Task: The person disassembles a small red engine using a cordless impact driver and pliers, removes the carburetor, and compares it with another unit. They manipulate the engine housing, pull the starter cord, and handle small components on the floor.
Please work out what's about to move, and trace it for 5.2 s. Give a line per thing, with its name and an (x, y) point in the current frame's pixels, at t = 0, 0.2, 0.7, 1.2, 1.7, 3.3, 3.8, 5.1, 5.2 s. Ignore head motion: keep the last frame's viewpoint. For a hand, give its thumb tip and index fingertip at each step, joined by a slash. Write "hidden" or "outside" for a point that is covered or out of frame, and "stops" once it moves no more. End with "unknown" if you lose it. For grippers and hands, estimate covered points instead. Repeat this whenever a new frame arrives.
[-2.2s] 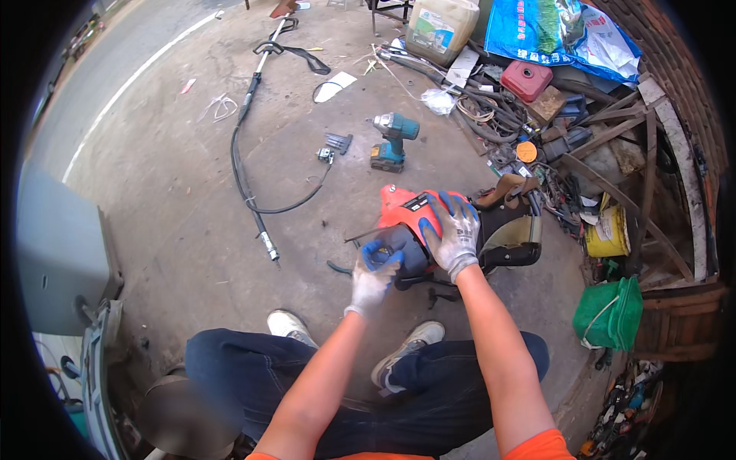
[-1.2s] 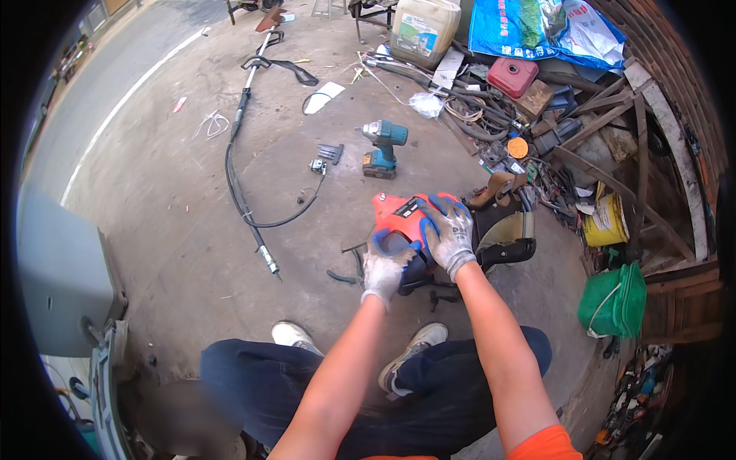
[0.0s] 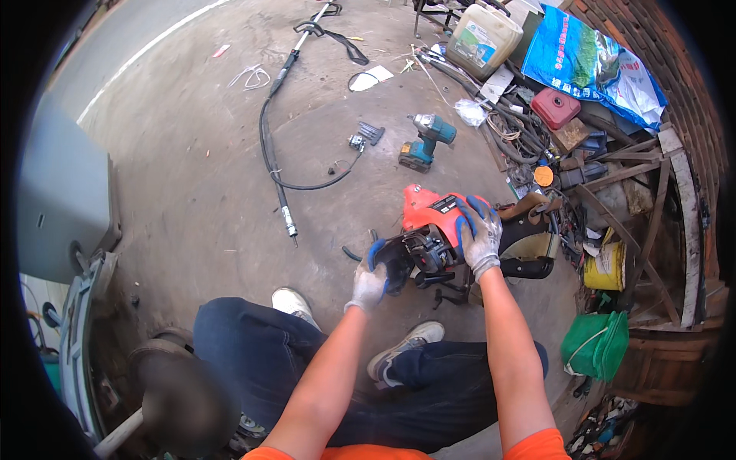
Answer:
red engine with backpack frame: (439, 219) (440, 219) (444, 220) (437, 233) (434, 233) (451, 221) (445, 226) stops
black air filter cover: (393, 262) (395, 267) (368, 279) (354, 216) (355, 209) stops
holder of socket bits: (370, 132) (370, 132) (370, 132) (370, 132) (370, 132) (373, 201) (333, 254) hidden hidden
long metal socket bit: hidden hidden hidden hidden hidden hidden (370, 262) (502, 258) (508, 266)
left hand: (382, 265)/(382, 245) (381, 273)/(381, 252) (352, 277)/(356, 271) (347, 221)/(331, 218) (374, 154)/(362, 132) (343, 182)/(372, 190) (312, 242)/(331, 258) (432, 157)/(420, 149) (427, 149)/(422, 144)
right hand: (462, 225)/(462, 206) (465, 226)/(462, 206) (464, 225)/(465, 207) (454, 240)/(451, 211) (442, 243)/(446, 214) (419, 243)/(424, 207) (377, 255)/(388, 254) (517, 268)/(526, 257) (516, 277)/(524, 267)

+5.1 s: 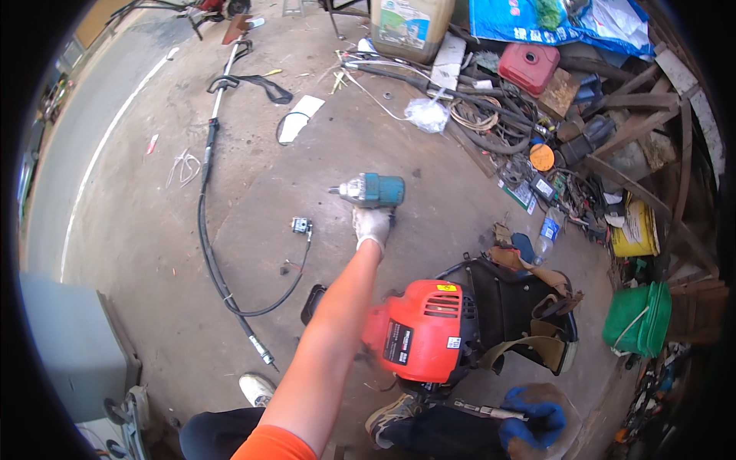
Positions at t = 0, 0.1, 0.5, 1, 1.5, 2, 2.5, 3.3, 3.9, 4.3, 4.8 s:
teal cordless impact driver: (374, 195) (363, 188) (278, 276) (326, 443) outside outside (455, 451) (414, 417) (407, 415) (410, 415) (414, 418)
long metal socket bit: (483, 409) (496, 402) (494, 422) outside outside (433, 430) (475, 389) (432, 372) (406, 361) hidden hidden
left hand: (391, 205)/(374, 195) (382, 196)/(374, 190) (291, 259)/(290, 239) (344, 445)/(337, 413) (355, 455)/(354, 430) outside (431, 443)/(443, 424) (416, 378)/(421, 377) (413, 371)/(413, 371) (415, 373)/(419, 371) (418, 374)/(422, 372)
right hand: (501, 422)/(518, 399) (505, 418)/(521, 396) (519, 436)/(529, 409) (463, 459)/(450, 453) outside outside (442, 443)/(442, 430) (401, 412)/(410, 393) (404, 403)/(411, 388) (395, 403)/(405, 388) (404, 405)/(412, 391)

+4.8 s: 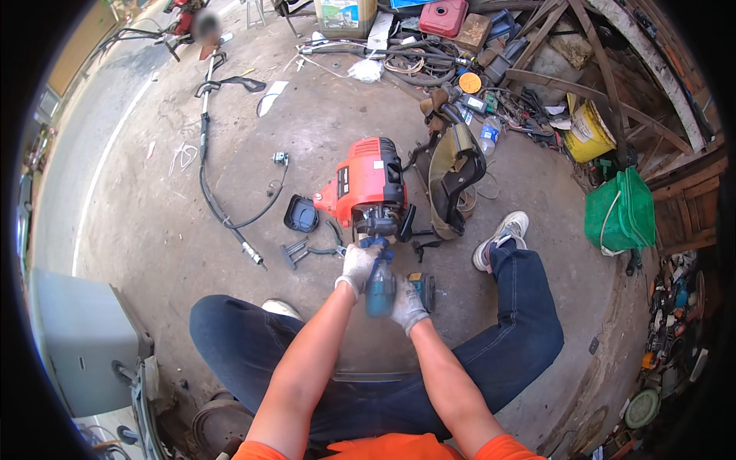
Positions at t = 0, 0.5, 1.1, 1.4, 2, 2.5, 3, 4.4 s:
left hand: (382, 245)/(386, 243) (383, 246)/(387, 245) (364, 240)/(375, 234) (363, 241)/(377, 233) (366, 239)/(381, 233) (370, 246)/(378, 243) (372, 241)/(382, 236) (368, 236)/(380, 233)
right hand: (382, 293)/(387, 277) (387, 294)/(392, 276) (394, 296)/(394, 277) (391, 308)/(394, 286) (386, 299)/(386, 286) (384, 303)/(387, 285) (380, 295)/(384, 278) (376, 297)/(384, 276)

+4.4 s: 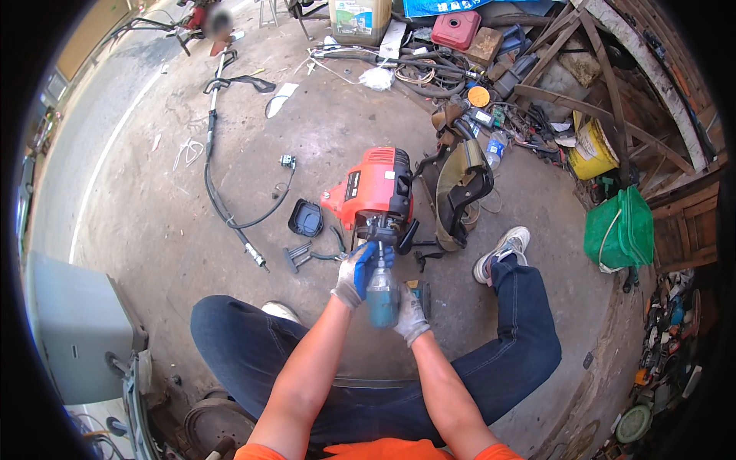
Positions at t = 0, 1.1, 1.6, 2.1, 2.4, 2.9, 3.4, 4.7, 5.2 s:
teal cordless impact driver: (388, 299) (396, 313) (396, 316) (406, 313) (387, 326) (398, 319) stops
long metal socket bit: (381, 253) (386, 264) (387, 268) (415, 268) (386, 281) (401, 275) stops
left hand: (374, 244)/(386, 242) (369, 244)/(386, 243) (363, 258)/(374, 256) (324, 265)/(325, 256) (296, 225)/(297, 218) (285, 214)/(288, 213) (300, 270)/(306, 272) (380, 251)/(372, 239) (378, 235)/(364, 225)
right hand: (378, 304)/(387, 284) (386, 312)/(388, 295) (395, 310)/(392, 300) (407, 309)/(401, 305) (400, 337)/(399, 326) (434, 291)/(441, 290) (449, 272)/(447, 276) (403, 212)/(404, 174) (393, 213)/(391, 184)

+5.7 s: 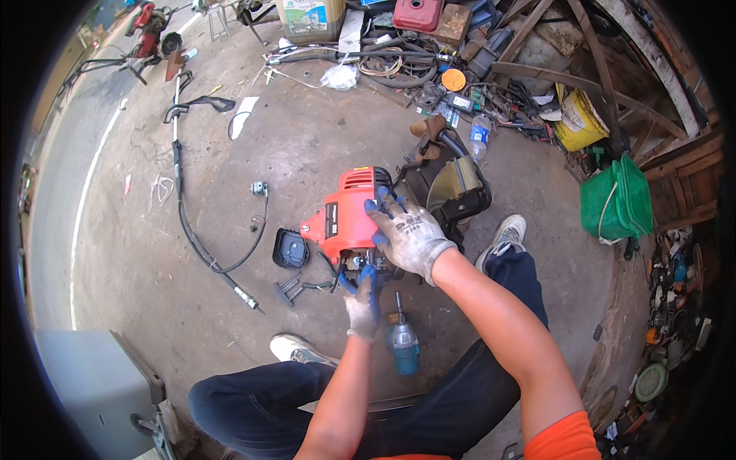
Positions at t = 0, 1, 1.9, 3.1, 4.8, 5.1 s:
black air filter base with red lever: (366, 273) (363, 275) (353, 280) (353, 324) (341, 332) (341, 332)
left hand: (368, 273)/(349, 259) (362, 272)/(350, 261) (360, 290)/(346, 269) (353, 335)/(345, 325) (332, 292)/(330, 281) (312, 299)/(308, 295)
right hand: (381, 243)/(372, 207) (379, 261)/(362, 213) (382, 260)/(362, 213) (394, 261)/(374, 210) (461, 275)/(451, 236) (422, 337)/(417, 294)

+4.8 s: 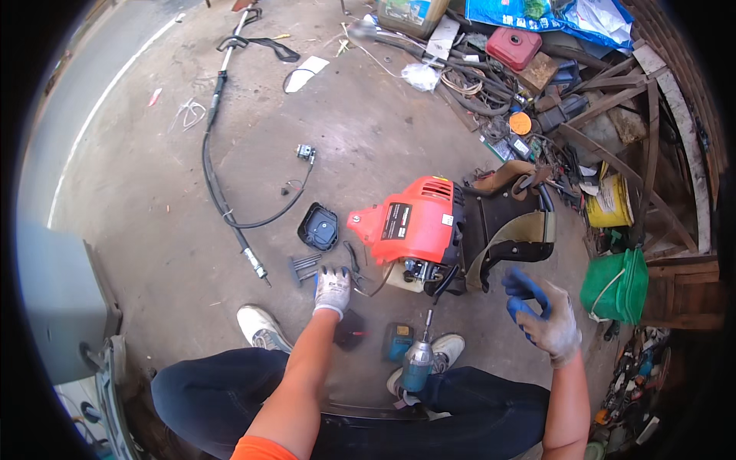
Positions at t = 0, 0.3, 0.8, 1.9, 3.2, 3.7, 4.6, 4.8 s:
green-handled needle-nose pliers: (352, 271) (344, 279) (355, 343) (405, 288) (407, 297) (393, 284) (401, 274) (399, 271)
left hand: (344, 283)/(345, 271) (326, 284)/(322, 279) (346, 319)/(357, 316) (423, 260)/(465, 231) (433, 261)/(467, 230) unknown
right hand: (514, 311)/(516, 274) (463, 359)/(470, 317) (359, 326)/(333, 318) (401, 315)/(380, 297) (398, 334)/(389, 325) (396, 331)/(391, 305) (390, 324)/(389, 312) (375, 312)/(379, 301)

